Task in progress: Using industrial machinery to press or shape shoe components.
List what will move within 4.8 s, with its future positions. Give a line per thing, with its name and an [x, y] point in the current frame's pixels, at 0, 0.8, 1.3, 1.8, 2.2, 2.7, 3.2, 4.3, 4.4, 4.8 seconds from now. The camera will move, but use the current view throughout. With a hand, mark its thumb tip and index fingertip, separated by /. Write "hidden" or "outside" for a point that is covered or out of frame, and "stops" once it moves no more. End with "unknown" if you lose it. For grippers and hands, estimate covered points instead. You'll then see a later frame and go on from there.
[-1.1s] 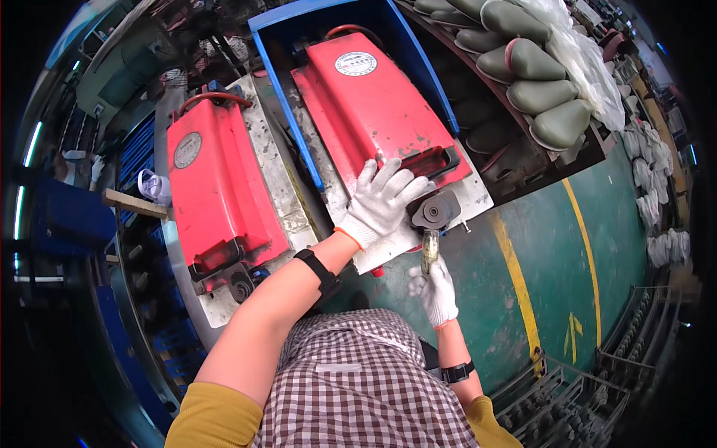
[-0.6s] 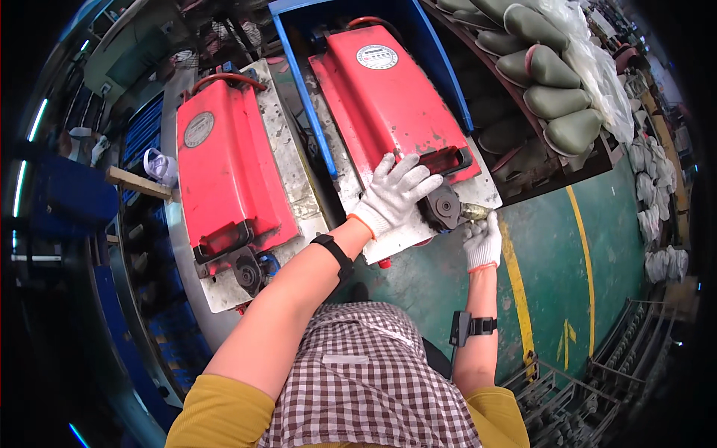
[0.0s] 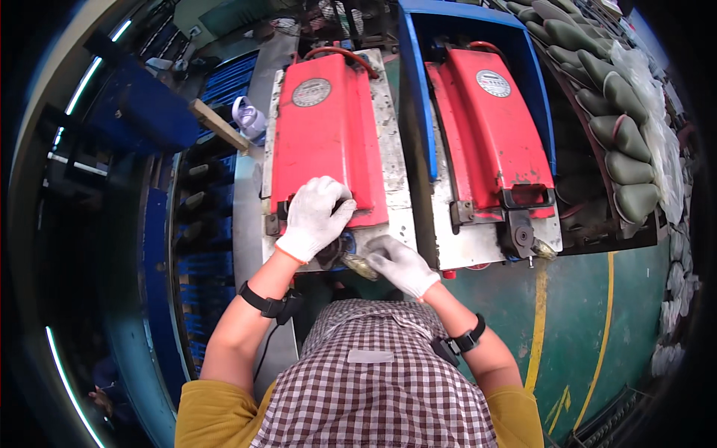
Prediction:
brass-handled locking lever: [360, 265] [353, 253] stops
left hand: [357, 205]/[351, 200] [353, 220]/[335, 211] stops
right hand: [371, 257]/[373, 248] [343, 262]/[352, 250] stops

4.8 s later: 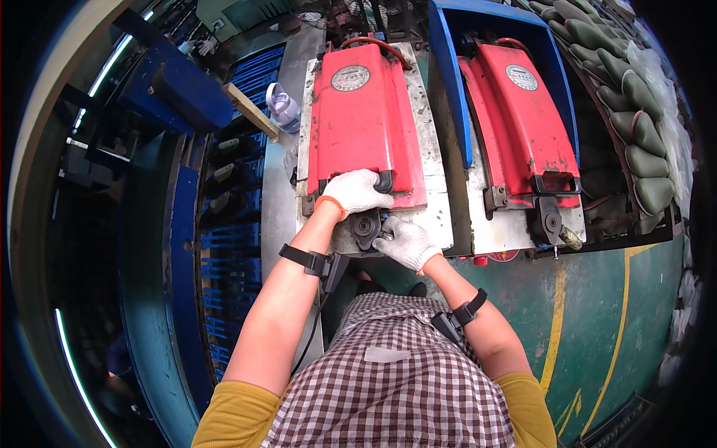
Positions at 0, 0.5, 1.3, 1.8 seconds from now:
brass-handled locking lever: [384, 234] [384, 234] [357, 253] [346, 262]
red press lid with black handle: [362, 127] [362, 127] [360, 126] [344, 107]
left hand: [392, 205]/[372, 195] [391, 205]/[372, 194] [392, 203]/[372, 193] [368, 146]/[359, 123]
right hand: [376, 243]/[385, 233] [376, 243]/[386, 233] [343, 266]/[348, 284] [361, 217]/[364, 211]

